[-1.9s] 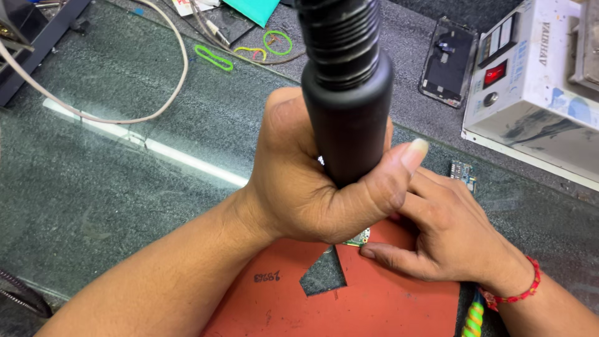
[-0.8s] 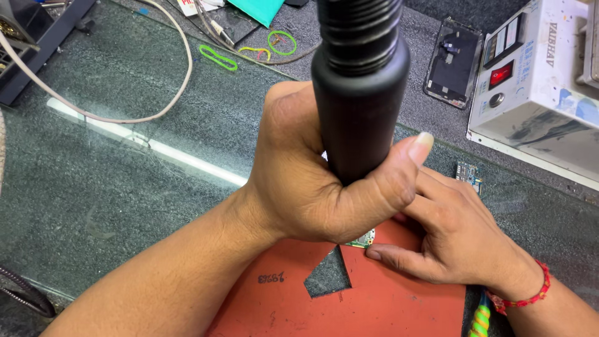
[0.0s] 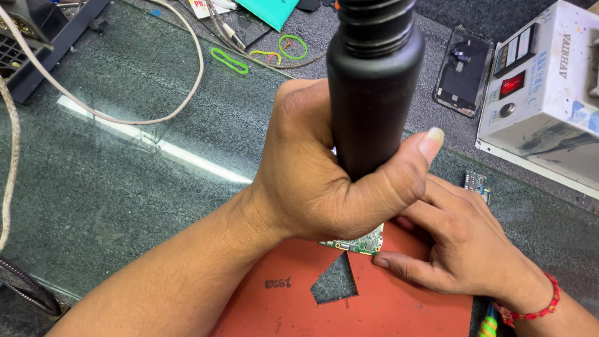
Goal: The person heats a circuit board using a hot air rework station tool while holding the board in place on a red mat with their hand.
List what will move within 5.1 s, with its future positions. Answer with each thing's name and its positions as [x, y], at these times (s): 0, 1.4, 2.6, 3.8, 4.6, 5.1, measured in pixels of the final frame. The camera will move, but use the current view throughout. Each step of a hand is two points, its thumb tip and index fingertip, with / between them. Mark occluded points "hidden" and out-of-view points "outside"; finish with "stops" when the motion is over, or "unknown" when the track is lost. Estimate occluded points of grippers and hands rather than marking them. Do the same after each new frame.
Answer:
black hot air gun with ribbed hose: [372, 108] [373, 95] [384, 106] [382, 109] [326, 120] [336, 145]
left hand: [435, 143]/[372, 170] [420, 130]/[380, 155] [425, 143]/[389, 155] [434, 145]/[387, 161] [368, 131]/[348, 147] [370, 154]/[358, 165]

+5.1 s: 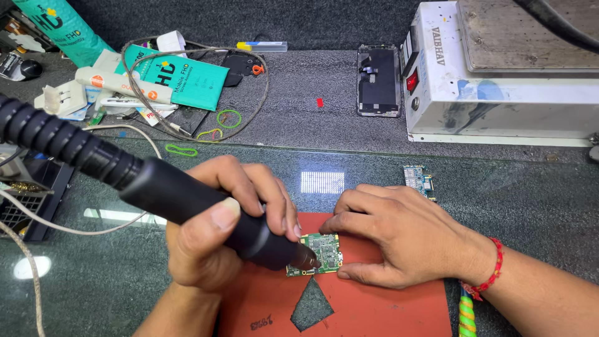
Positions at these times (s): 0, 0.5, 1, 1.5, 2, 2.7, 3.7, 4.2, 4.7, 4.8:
black hot air gun with ribbed hose: [208, 211] [218, 212] [218, 215] [206, 211] [214, 222] [226, 226] [221, 221] [223, 221] [225, 229] [235, 233]
left hand: [225, 212]/[248, 212] [249, 213]/[257, 216] [262, 215]/[264, 223] [241, 210]/[253, 214] [257, 217]/[262, 220] [272, 221]/[272, 221] [257, 218]/[267, 220] [267, 209]/[267, 218] [280, 211]/[274, 217] [287, 223]/[279, 223]
right hand: [342, 277]/[331, 234] [343, 275]/[333, 235] [343, 272]/[331, 231] [340, 272]/[331, 231] [340, 271]/[327, 230] [338, 268]/[326, 226] [336, 268]/[323, 221] [337, 265]/[327, 221] [337, 266]/[325, 221] [338, 265]/[333, 223]

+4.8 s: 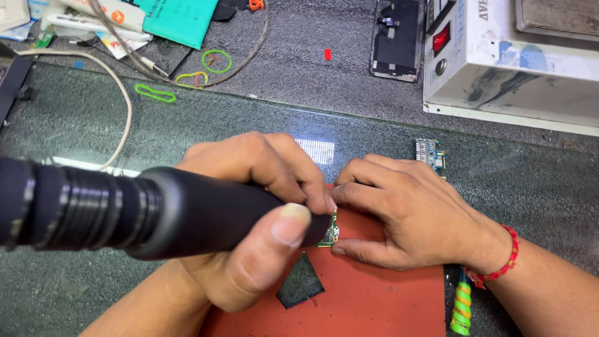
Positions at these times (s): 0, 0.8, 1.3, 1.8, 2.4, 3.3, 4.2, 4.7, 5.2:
black hot air gun with ribbed hose: [229, 215] [235, 278] [215, 222] [252, 220] [185, 165] [172, 171] [182, 163] stops
left hand: [303, 208]/[287, 204] [338, 274]/[294, 242] [301, 225]/[284, 216] [319, 232]/[295, 232] [263, 168]/[249, 198] [269, 166]/[239, 201] [275, 161]/[245, 202] [275, 162]/[249, 202] [279, 160]/[249, 200]
right hand: [340, 252]/[338, 205] [348, 250]/[343, 211] [340, 250]/[343, 207] [352, 244]/[336, 206] [343, 249]/[328, 203] [346, 247]/[329, 200] [344, 248]/[325, 197] stops

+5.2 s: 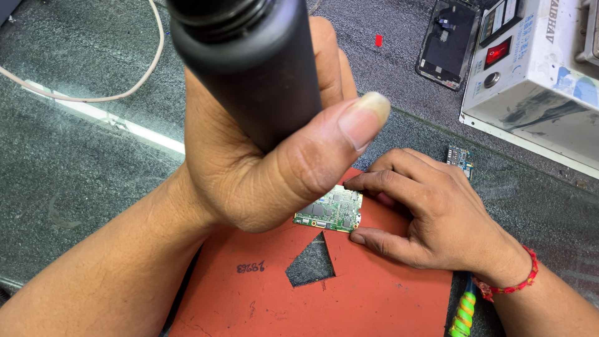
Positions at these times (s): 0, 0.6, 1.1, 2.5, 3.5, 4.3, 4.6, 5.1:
black hot air gun with ribbed hose: [260, 86] [267, 96] [270, 87] [289, 143] [287, 141] [298, 148] [296, 151] [280, 141]
left hand: [366, 111]/[314, 149] [367, 120]/[311, 146] [372, 119]/[304, 151] [388, 150]/[337, 174] [393, 148]/[335, 173] [397, 151]/[340, 181] [398, 156]/[343, 182] [382, 150]/[335, 183]
right hand: [357, 238]/[348, 183] [358, 237]/[353, 186] [357, 237]/[354, 185] [360, 234]/[359, 186] [363, 233]/[361, 189] [367, 236]/[364, 191] [367, 234]/[365, 188] [366, 237]/[366, 198]

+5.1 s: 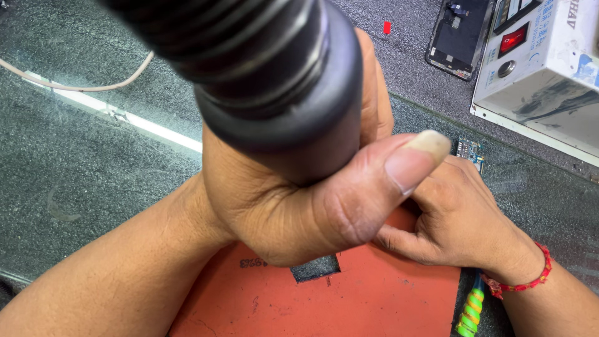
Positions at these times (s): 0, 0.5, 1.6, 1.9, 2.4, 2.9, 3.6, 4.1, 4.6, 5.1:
black hot air gun with ribbed hose: [295, 136] [285, 81] [333, 156] [337, 162] [305, 178] [305, 178] [305, 177] [321, 179] [286, 152] [304, 153]
small green circuit board: hidden [346, 222] [340, 222] [341, 223] [336, 226] [336, 226] [336, 226] [336, 226] [336, 226] [329, 233]
left hand: [408, 146]/[355, 181] [378, 99]/[338, 141] [378, 174]/[358, 179] [381, 182]/[361, 181] [350, 184]/[347, 188] [347, 166]/[335, 186] [374, 165]/[341, 196] [396, 185]/[359, 210] [348, 128]/[328, 168] [360, 141]/[343, 172]
right hand: [376, 232]/[376, 192] [377, 244]/[369, 192] [378, 251]/[380, 202] [379, 250]/[380, 201] [389, 291]/[404, 212] outside/[529, 334] outside outside [351, 303]/[354, 203] [346, 275]/[354, 216]

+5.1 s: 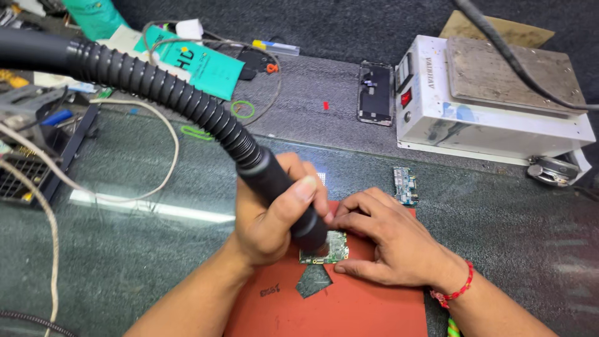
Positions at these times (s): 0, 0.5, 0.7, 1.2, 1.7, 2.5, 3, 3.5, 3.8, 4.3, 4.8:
black hot air gun with ribbed hose: [281, 197] [280, 201] [278, 204] [279, 205] [278, 206] [287, 213] [291, 219] [293, 219] [292, 220] [297, 222] [284, 212]
left hand: [307, 183]/[305, 201] [303, 198]/[304, 207] [294, 198]/[301, 202] [296, 198]/[303, 203] [295, 204]/[301, 206] [307, 215]/[310, 212] [314, 220]/[313, 217] [318, 220]/[316, 216] [317, 221]/[315, 216] [321, 224]/[319, 219] [306, 211]/[306, 208]
right hand: [338, 270]/[333, 227] [341, 269]/[337, 228] [341, 271]/[333, 228] [345, 269]/[334, 227] [345, 269]/[334, 227] [343, 272]/[338, 230] [342, 272]/[338, 229] [342, 271]/[341, 229] [343, 271]/[340, 229] [344, 271]/[342, 231] [351, 246]/[356, 235]

